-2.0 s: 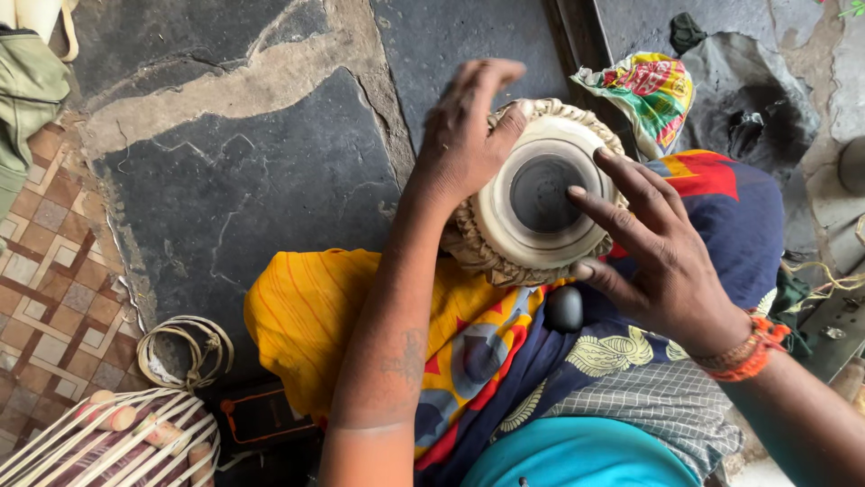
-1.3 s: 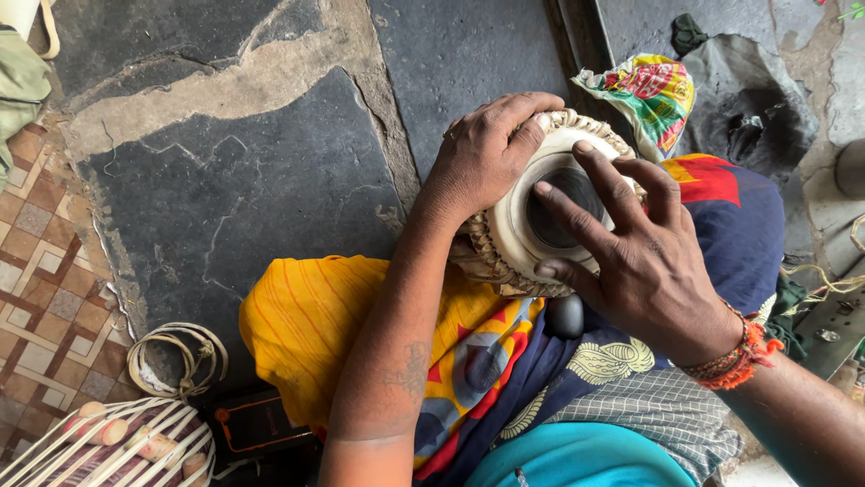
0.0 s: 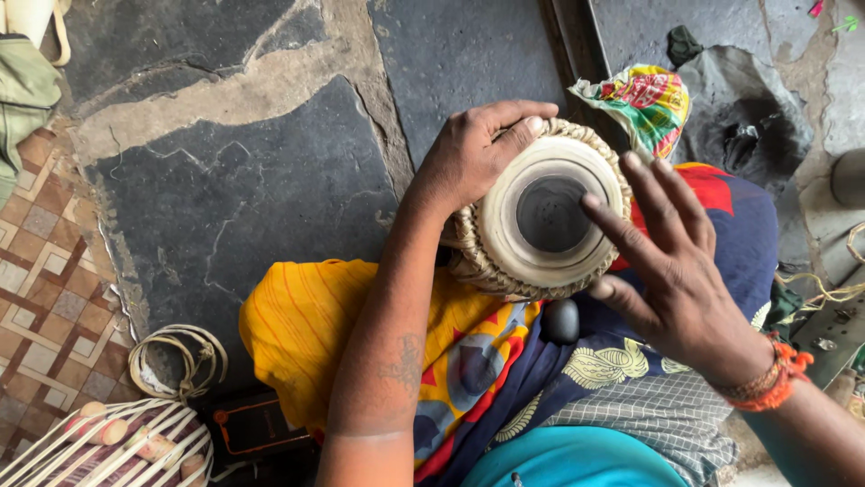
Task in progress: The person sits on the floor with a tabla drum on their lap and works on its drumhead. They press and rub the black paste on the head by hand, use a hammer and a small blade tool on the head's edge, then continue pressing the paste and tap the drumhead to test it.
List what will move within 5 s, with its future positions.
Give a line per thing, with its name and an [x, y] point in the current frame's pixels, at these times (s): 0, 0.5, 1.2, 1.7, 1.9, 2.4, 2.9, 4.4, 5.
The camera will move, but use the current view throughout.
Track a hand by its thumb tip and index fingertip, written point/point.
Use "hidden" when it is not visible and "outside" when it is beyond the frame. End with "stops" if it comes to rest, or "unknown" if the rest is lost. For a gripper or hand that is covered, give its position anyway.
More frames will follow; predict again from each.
right hand: [583, 289]/[585, 206] [554, 279]/[556, 195] [549, 285]/[541, 209] [555, 281]/[547, 209] [562, 292]/[554, 212] [561, 291]/[555, 212] [556, 272]/[559, 196] [573, 324]/[553, 241] [556, 280]/[541, 204]

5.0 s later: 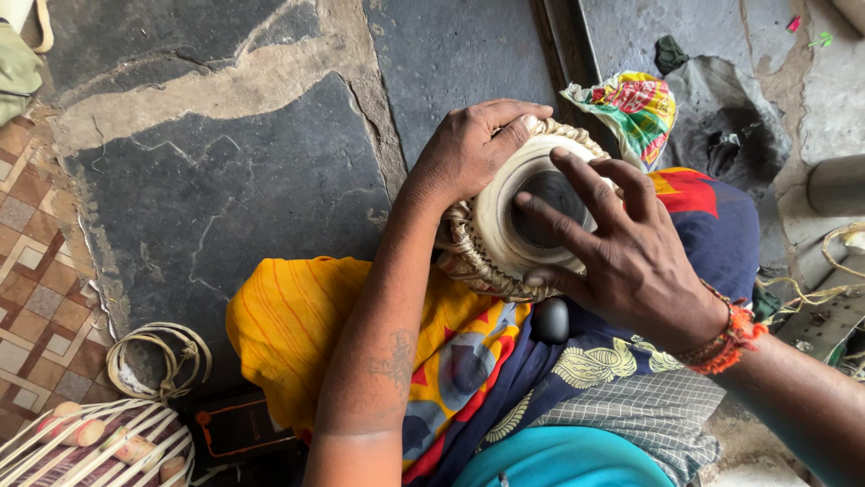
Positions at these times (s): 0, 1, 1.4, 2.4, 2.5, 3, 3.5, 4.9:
left hand: [530, 120]/[542, 109] [530, 116]/[543, 107] [519, 114]/[522, 103] [544, 126]/[554, 117] [544, 126]/[551, 120] [522, 116]/[514, 118] [543, 127]/[549, 122] [533, 115]/[546, 105]
right hand: [545, 277]/[530, 202] [542, 264]/[530, 192] [568, 251]/[571, 182] [546, 294]/[524, 225] [548, 288]/[526, 222] [561, 273]/[563, 194] [554, 318]/[538, 237] [551, 308]/[539, 227]

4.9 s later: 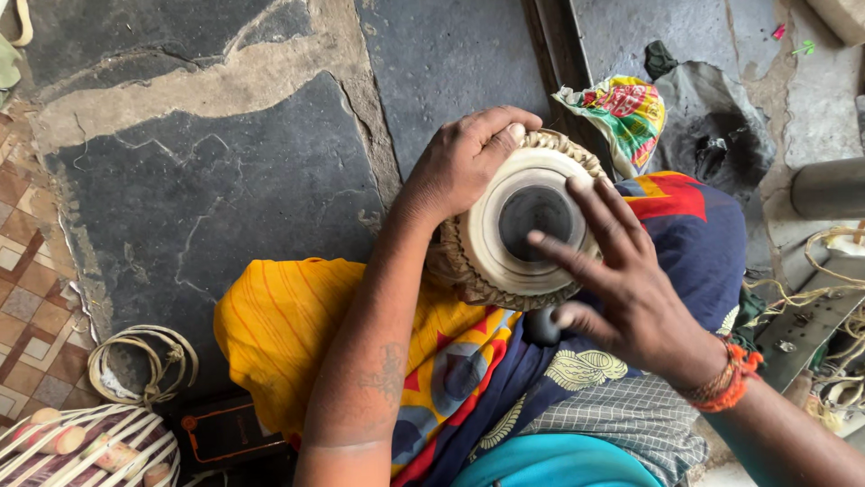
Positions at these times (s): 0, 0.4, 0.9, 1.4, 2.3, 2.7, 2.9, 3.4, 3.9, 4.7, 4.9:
small tabla drum with black centre: [528, 222] [528, 221] [529, 220] [514, 215] [498, 220] stops
long blade tool with wooden handle: hidden hidden hidden hidden [701, 248] [792, 233] [786, 248] [753, 260] [766, 249] [745, 269] [749, 267]
left hand: [518, 128]/[531, 118] [518, 128]/[531, 122] [514, 128]/[528, 120] [494, 126]/[513, 115] [513, 192]/[519, 175] [737, 294]/[742, 270] [796, 303]/[788, 258] [754, 277]/[742, 267] [724, 273]/[729, 269] [703, 288]/[704, 280] [706, 290]/[713, 283]
right hand: [536, 320]/[524, 239] [516, 290]/[511, 218] [525, 262]/[530, 188] [637, 244]/[645, 188] [727, 275]/[768, 231] [759, 273]/[848, 227] [762, 301]/[836, 226] [794, 283]/[799, 215] [791, 272]/[776, 252] [761, 277]/[755, 237] [752, 271]/[763, 256]

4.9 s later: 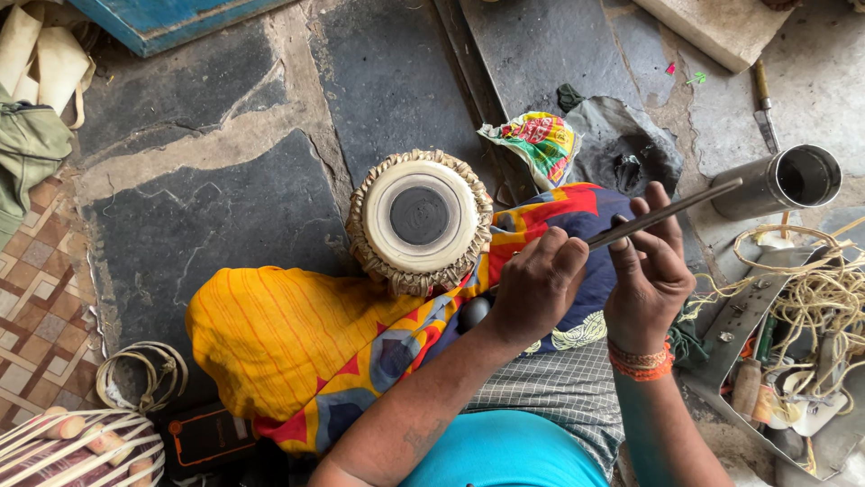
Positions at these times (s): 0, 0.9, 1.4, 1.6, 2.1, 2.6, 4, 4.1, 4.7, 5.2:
long blade tool with wooden handle: [608, 235] [598, 253] [604, 248] [599, 251] [570, 245] [543, 266] [653, 264] [647, 263] [650, 278] [653, 280]
left hand: [582, 259]/[580, 250] [565, 266]/[566, 252] [584, 270]/[568, 265] [587, 272]/[566, 278] [567, 259]/[553, 270] [538, 299]/[525, 278] [654, 281]/[662, 279] [646, 283]/[654, 281] [647, 295]/[657, 293] [647, 301]/[655, 301]
right hand: [613, 239]/[618, 225] [643, 254]/[625, 236] [641, 244]/[632, 238] [625, 249]/[623, 246] [600, 258]/[597, 261] [636, 169]/[647, 159] [666, 274]/[690, 230] [658, 281]/[679, 235] [676, 288]/[693, 242] [679, 291]/[692, 247]

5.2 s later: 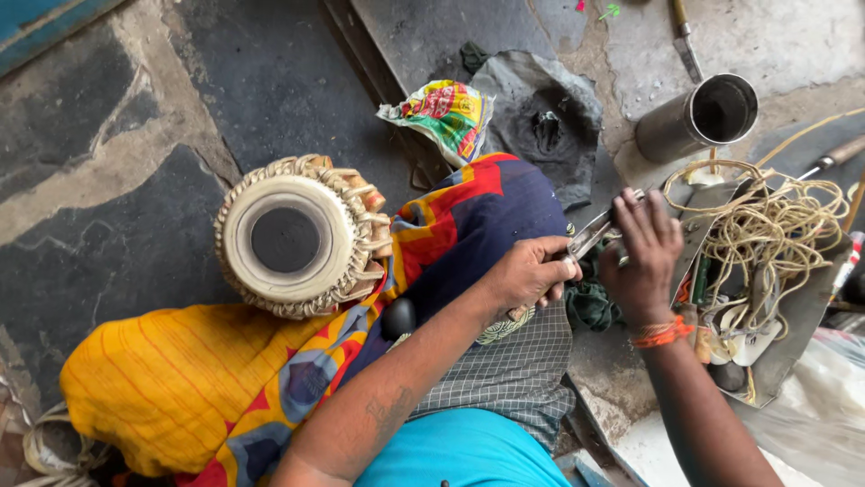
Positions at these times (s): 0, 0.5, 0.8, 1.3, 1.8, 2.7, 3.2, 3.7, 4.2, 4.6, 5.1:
long blade tool with wooden handle: [577, 246] [572, 245] [569, 247] [565, 248] [566, 263] [561, 261] [577, 250] [578, 239] [577, 251] [565, 284] [514, 256]
dark green rag: [591, 298] [591, 298] [591, 298] [591, 298] [591, 298] [604, 273] [580, 258] [578, 263] [589, 254] [633, 248] [634, 247]
left hand: [573, 269]/[583, 267] [569, 269]/[582, 261] [568, 272]/[579, 264] [566, 274]/[576, 264] [545, 287]/[563, 250] [559, 280]/[565, 269] [576, 272]/[576, 262] [569, 272]/[573, 256] [563, 281]/[562, 260] [537, 316]/[543, 293] [497, 309]/[499, 283]
right hand: [606, 252]/[610, 206] [601, 251]/[602, 214] [601, 254]/[603, 214] [591, 260]/[595, 221] [604, 270]/[612, 242] [632, 235]/[636, 236] [614, 235]/[596, 224] [588, 240]/[581, 235] [609, 228]/[606, 221] [673, 197]/[664, 193] [549, 223]/[533, 198]

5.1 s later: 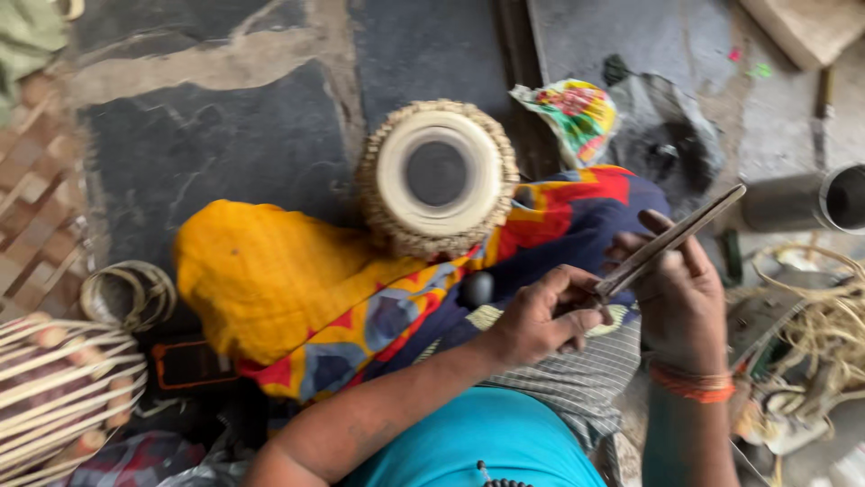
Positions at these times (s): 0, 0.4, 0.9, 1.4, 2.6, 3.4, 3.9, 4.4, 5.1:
small tabla drum with black centre: [437, 177] [437, 177] [466, 188] [464, 186] [457, 184] [443, 178] stops
long blade tool with wooden handle: [629, 269] [612, 233] [544, 186] [550, 193] [564, 213] [654, 249] [640, 255] [627, 227] [595, 214]
left hand: [595, 314]/[599, 291] [446, 158]/[445, 135] [449, 106]/[464, 100] [448, 101]/[462, 97] [418, 84]/[428, 66] [633, 291]/[636, 272] [626, 286]/[628, 263] [584, 264]/[598, 218] [573, 254]/[575, 213]
right hand: [682, 249]/[667, 221] [590, 197]/[587, 165] [511, 189]/[478, 164] [521, 199]/[488, 174] [536, 219]/[503, 193] [717, 206]/[713, 201] [758, 178]/[725, 201] [711, 154]/[714, 149] [700, 168]/[706, 153]

